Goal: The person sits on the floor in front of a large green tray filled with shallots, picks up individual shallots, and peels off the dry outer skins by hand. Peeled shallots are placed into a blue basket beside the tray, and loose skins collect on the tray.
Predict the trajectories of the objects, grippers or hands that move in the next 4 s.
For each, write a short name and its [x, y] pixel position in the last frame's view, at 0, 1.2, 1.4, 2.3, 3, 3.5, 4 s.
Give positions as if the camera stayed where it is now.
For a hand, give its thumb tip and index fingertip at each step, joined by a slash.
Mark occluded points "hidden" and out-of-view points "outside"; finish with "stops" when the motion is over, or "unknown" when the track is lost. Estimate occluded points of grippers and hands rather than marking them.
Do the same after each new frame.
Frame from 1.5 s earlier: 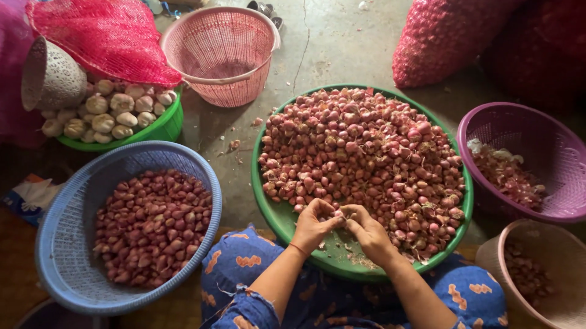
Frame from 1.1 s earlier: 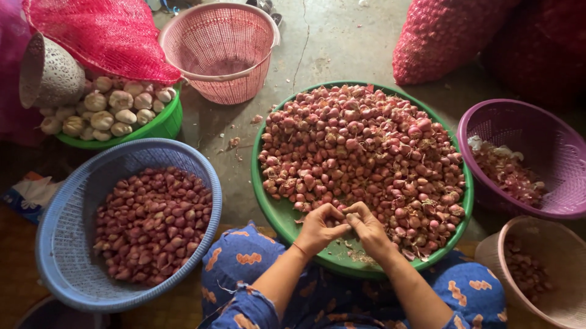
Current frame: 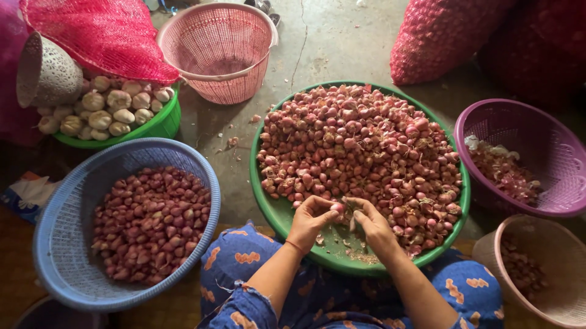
small dark paring knife: [353, 221] [353, 205] [357, 204] hidden hidden hidden hidden
left hand: [335, 211]/[332, 206] [334, 212]/[336, 209] [335, 214]/[336, 207] [337, 214]/[335, 205] [343, 221]/[338, 219] [337, 212]/[332, 212] [335, 212]/[333, 209]
right hand: [357, 213]/[348, 203] [341, 213]/[339, 207] [342, 213]/[342, 207] [351, 218]/[343, 204] [348, 218]/[344, 216] [350, 217]/[343, 211] [349, 219]/[343, 207]

